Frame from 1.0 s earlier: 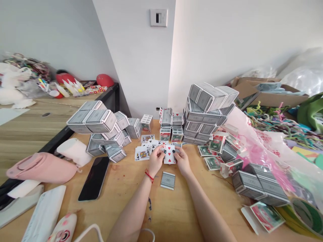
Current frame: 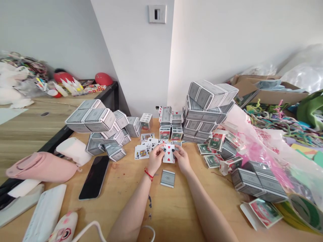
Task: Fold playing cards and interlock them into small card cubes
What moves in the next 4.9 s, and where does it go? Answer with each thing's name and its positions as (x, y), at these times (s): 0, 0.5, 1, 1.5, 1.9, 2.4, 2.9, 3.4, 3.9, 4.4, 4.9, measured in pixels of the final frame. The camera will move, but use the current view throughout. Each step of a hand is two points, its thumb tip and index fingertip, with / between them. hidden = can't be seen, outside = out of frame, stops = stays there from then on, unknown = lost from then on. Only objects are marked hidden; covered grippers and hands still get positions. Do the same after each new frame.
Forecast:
red hearts playing cards with grey backs: (169, 153) (169, 155) (168, 156) (169, 156) (169, 157) (168, 158) (165, 160) stops
left hand: (165, 152)/(165, 145) (164, 152)/(164, 148) (164, 152)/(167, 149) (164, 152)/(167, 150) (165, 153)/(169, 152) (164, 153)/(169, 151) (163, 153)/(168, 155) (163, 151)/(167, 147) (166, 153)/(167, 153) (167, 153)/(169, 154) (167, 151)/(170, 152)
right hand: (173, 151)/(172, 146) (172, 152)/(172, 149) (172, 152)/(172, 150) (173, 153)/(172, 150) (174, 153)/(173, 152) (173, 150)/(174, 152) (170, 156)/(167, 157) (168, 156)/(163, 156) (166, 157)/(162, 158) (166, 157)/(162, 158) (167, 155)/(167, 161)

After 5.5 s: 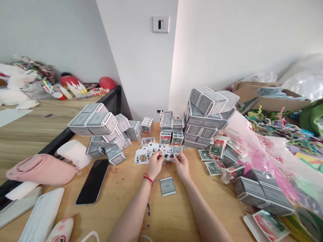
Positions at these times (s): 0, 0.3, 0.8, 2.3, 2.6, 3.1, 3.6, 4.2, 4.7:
red hearts playing cards with grey backs: (169, 157) (171, 160) (168, 163) (165, 164) stops
left hand: (165, 156)/(164, 159) (168, 157)/(167, 162) (167, 156)/(167, 158) (161, 159)/(164, 160) (160, 159)/(165, 162) (157, 153)/(164, 155) (167, 158)/(168, 158) (167, 156)/(168, 158) (166, 155)/(167, 158)
right hand: (173, 156)/(175, 157) (173, 156)/(171, 155) (171, 158)/(170, 158) (170, 160)/(169, 158) (167, 160)/(162, 166) (167, 161)/(164, 164) (166, 161)/(162, 162) stops

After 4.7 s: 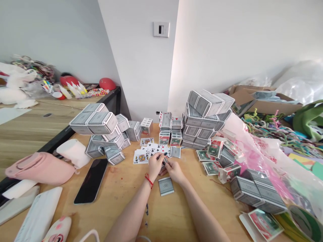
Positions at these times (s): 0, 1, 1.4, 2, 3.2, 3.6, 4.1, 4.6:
red hearts playing cards with grey backs: (164, 164) (164, 163) (165, 163) (165, 163) (165, 158) (165, 158) (169, 159) (169, 160)
left hand: (165, 155)/(166, 157) (163, 154)/(164, 159) (163, 155)/(167, 157) (166, 157)/(168, 159) (163, 154)/(162, 160) (162, 153)/(159, 162) (165, 156)/(163, 165) (167, 157)/(164, 164)
right hand: (163, 162)/(161, 163) (162, 162)/(161, 166) (164, 160)/(161, 165) (164, 161)/(162, 165) (168, 156)/(168, 165) (167, 157)/(168, 171) (172, 154)/(172, 163) (172, 154)/(171, 157)

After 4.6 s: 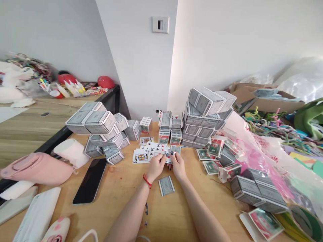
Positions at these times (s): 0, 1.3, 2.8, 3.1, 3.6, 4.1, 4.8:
left hand: (167, 156)/(164, 164) (165, 156)/(162, 164) (167, 158)/(163, 166) (167, 156)/(163, 163) (161, 154)/(162, 150) (162, 155)/(164, 152) (163, 156)/(167, 152)
right hand: (172, 153)/(171, 157) (174, 153)/(172, 163) (170, 155)/(170, 157) (171, 154)/(168, 156) (171, 155)/(167, 154) (171, 155)/(169, 159) (168, 158)/(168, 159)

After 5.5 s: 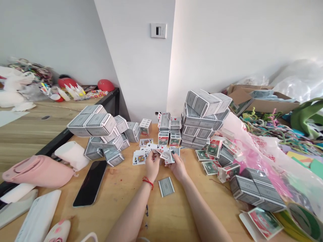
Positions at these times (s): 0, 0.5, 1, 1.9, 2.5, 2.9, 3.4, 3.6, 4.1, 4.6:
left hand: (160, 155)/(160, 152) (160, 155)/(160, 153) (158, 155)/(158, 153) (166, 159)/(165, 157) (169, 164)/(167, 166) (165, 168)/(165, 168) stops
right hand: (173, 154)/(169, 155) (176, 154)/(174, 154) (176, 154)/(174, 154) (174, 154)/(174, 150) (171, 155)/(171, 150) (171, 155)/(171, 151) (169, 156)/(168, 153) stops

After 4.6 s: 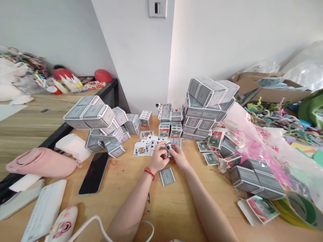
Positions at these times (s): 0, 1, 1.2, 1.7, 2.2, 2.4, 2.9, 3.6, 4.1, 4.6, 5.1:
left hand: (166, 159)/(165, 161) (170, 155)/(171, 146) (170, 154)/(172, 147) (170, 153)/(172, 147) (166, 148)/(167, 146) (164, 146)/(164, 144) (163, 145)/(165, 144) (164, 146)/(169, 146) (166, 149)/(169, 144) (171, 154)/(170, 142) (171, 156)/(170, 143)
right hand: (170, 148)/(169, 145) (170, 149)/(169, 145) (171, 149)/(169, 146) (171, 149)/(170, 146) (170, 149)/(170, 145) (171, 148)/(172, 145) (170, 149)/(170, 148) (169, 151)/(173, 148) (171, 148)/(173, 143) (176, 147)/(176, 139) (175, 149)/(174, 139)

